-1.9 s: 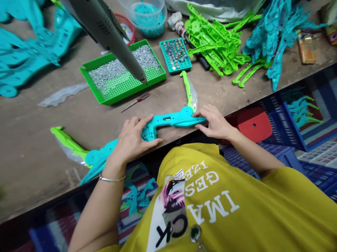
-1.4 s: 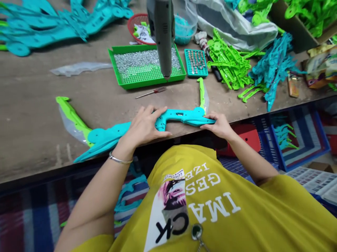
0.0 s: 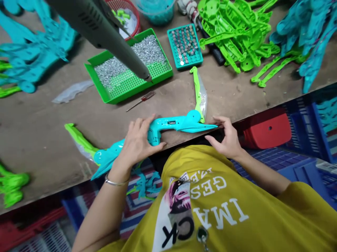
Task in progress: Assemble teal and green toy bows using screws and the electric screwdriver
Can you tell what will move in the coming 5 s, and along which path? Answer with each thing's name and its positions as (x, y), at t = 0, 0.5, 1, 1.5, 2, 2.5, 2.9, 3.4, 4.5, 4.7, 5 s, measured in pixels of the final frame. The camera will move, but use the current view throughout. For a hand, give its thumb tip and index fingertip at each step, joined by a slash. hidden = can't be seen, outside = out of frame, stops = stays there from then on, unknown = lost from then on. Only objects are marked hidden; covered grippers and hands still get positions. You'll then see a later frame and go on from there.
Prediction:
teal and green toy bow: (153, 133) (155, 129) (158, 126) (154, 129) (150, 133) (150, 132) (149, 132) (148, 131) (149, 132) stops
left hand: (165, 140)/(157, 114) (165, 141)/(156, 119) (162, 142)/(155, 116) (166, 142)/(157, 115) (162, 141)/(155, 116) (160, 139)/(154, 115) (159, 139)/(155, 115) (157, 138)/(155, 115) (164, 148)/(155, 116) (163, 146)/(154, 116) (164, 145)/(153, 116)
right hand: (208, 136)/(214, 122) (208, 131)/(207, 130) (208, 133)/(207, 130) (198, 139)/(197, 133) (176, 148)/(163, 135) (173, 146)/(161, 136) (169, 143)/(161, 133) (168, 142)/(160, 133) (169, 142)/(163, 138) (173, 144)/(164, 141) (177, 148)/(167, 146)

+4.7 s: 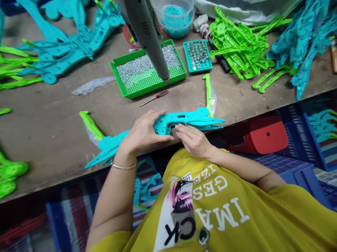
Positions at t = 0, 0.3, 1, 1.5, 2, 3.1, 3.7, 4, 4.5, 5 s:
teal and green toy bow: (161, 125) (162, 126) (164, 125) (163, 124) (164, 125) (168, 123) (172, 124) (171, 125) (169, 125) (169, 125)
left hand: (175, 138)/(167, 111) (175, 137)/(167, 110) (177, 135)/(169, 111) (176, 136)/(167, 108) (177, 139)/(168, 111) (174, 134)/(169, 112) (167, 139)/(168, 114) (167, 140)/(168, 115) (168, 140)/(167, 115) (173, 143)/(168, 114)
right hand: (183, 137)/(174, 135) (187, 141)/(178, 139) (217, 128)/(213, 119) (217, 124)/(212, 123) (217, 126)/(213, 120) (220, 127)/(216, 115) (212, 129)/(209, 116) (209, 130)/(206, 114) (207, 129)/(203, 108) (208, 129)/(204, 106)

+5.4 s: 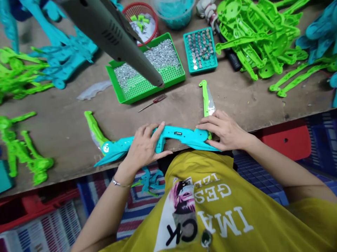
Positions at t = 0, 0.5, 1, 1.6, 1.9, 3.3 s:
teal and green toy bow: (160, 138) (158, 138) (158, 139) (159, 134) (160, 135) (170, 130)
left hand: (172, 152)/(165, 122) (173, 150)/(165, 121) (170, 148)/(158, 118) (169, 146)/(158, 110) (167, 123)/(167, 120) (184, 119)/(169, 125)
right hand: (207, 140)/(197, 128) (212, 136)/(198, 126) (163, 157)/(166, 149) (159, 145)/(162, 139) (157, 144)/(162, 144) unknown

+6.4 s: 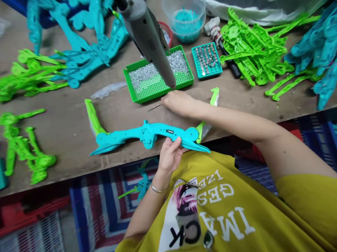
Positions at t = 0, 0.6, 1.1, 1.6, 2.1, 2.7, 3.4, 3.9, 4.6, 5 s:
teal and green toy bow: (147, 134) (149, 130) (152, 127) (153, 127) (153, 127) (150, 125) (146, 126) (144, 125) (138, 121) (137, 119)
small red-handled screwdriver: (160, 105) (211, 127) (205, 147) (204, 145) (207, 144) (228, 110) stops
grey electric screwdriver: (148, 41) (148, 41) (148, 41) (148, 41) (148, 41) (148, 41) (148, 41) (148, 41) (148, 41) (151, 14)
left hand: (183, 137)/(182, 136) (177, 135)/(176, 132) (175, 136)/(174, 133) (178, 134)/(176, 131) (179, 134)/(177, 131) (185, 126)/(182, 126) (185, 126)/(184, 126) (183, 125)/(181, 124) (177, 118)/(177, 119) (175, 117)/(177, 118)
right hand: (168, 104)/(167, 108) (223, 127)/(212, 131) (213, 144)/(209, 149) (211, 142)/(209, 147) (213, 140)/(210, 143) (214, 119)/(215, 124) (197, 136)/(206, 144) (196, 135)/(204, 143) (180, 92)/(192, 84) (145, 50)/(149, 33)

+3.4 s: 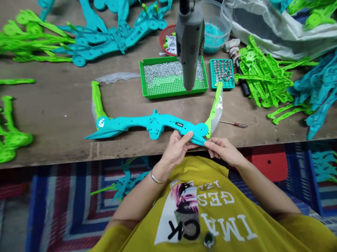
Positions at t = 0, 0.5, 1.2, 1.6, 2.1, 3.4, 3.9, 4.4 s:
teal and green toy bow: (155, 124) (153, 123) (146, 117) stops
grey electric screwdriver: (190, 43) (190, 43) (190, 43) (199, 27) (207, 34) (238, 115) (236, 119) (224, 119)
left hand: (196, 132)/(191, 131) (194, 130)/(188, 129) (188, 123)/(185, 123) stops
right hand: (204, 143)/(209, 152) (205, 142)/(208, 151) (199, 99)/(210, 94) (177, 54)/(182, 39) (183, 45)/(186, 43) (197, 128)/(198, 118) (197, 132)/(197, 121) (191, 137)/(193, 131)

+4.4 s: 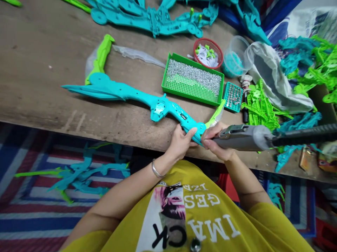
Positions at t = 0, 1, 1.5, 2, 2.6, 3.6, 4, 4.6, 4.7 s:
teal and green toy bow: (160, 107) (159, 107) (159, 107) (160, 107) (160, 108) (197, 122) (194, 121) (188, 128) (186, 129)
grey electric screwdriver: (242, 138) (237, 68) (256, 74) (239, 77) (222, 81) (243, 80) stops
left hand: (200, 127)/(191, 125) (199, 126)/(188, 122) (198, 126)/(188, 122) (199, 125)/(189, 120) (195, 127)/(188, 122) (115, 110)/(101, 104) (135, 116)/(127, 110) (135, 139)/(136, 123) (133, 138)/(135, 126)
right hand: (203, 143)/(206, 138) (214, 67)/(216, 71) (216, 76)/(216, 79) unknown

